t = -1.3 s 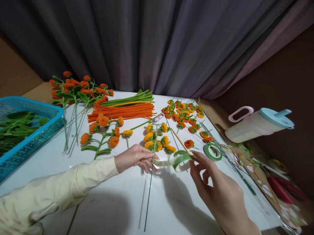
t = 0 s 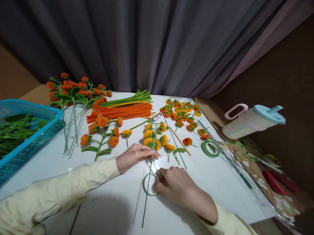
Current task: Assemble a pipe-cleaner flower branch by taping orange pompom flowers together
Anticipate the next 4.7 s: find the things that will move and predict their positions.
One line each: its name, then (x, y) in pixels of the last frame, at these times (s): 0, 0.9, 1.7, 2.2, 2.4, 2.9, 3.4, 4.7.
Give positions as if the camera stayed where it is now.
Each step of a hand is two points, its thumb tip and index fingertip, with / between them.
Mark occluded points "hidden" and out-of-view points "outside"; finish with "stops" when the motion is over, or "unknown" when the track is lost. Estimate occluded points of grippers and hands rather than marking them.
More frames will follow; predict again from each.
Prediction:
green pipe-cleaner leaf: (179, 150) (168, 148) (162, 148) (160, 152) (162, 153) (159, 153) (158, 153) (162, 152)
left hand: (155, 152)/(159, 155) (156, 148)/(161, 154) (158, 151)/(161, 154) (157, 150)/(160, 157) (157, 151)/(158, 160) (157, 150)/(152, 159) stops
right hand: (159, 180)/(165, 185) (174, 151)/(167, 149) (170, 155)/(162, 150) (169, 157)/(161, 154) (169, 157)/(162, 150) (153, 163)/(156, 161) (162, 155)/(161, 151) (157, 164)/(153, 159)

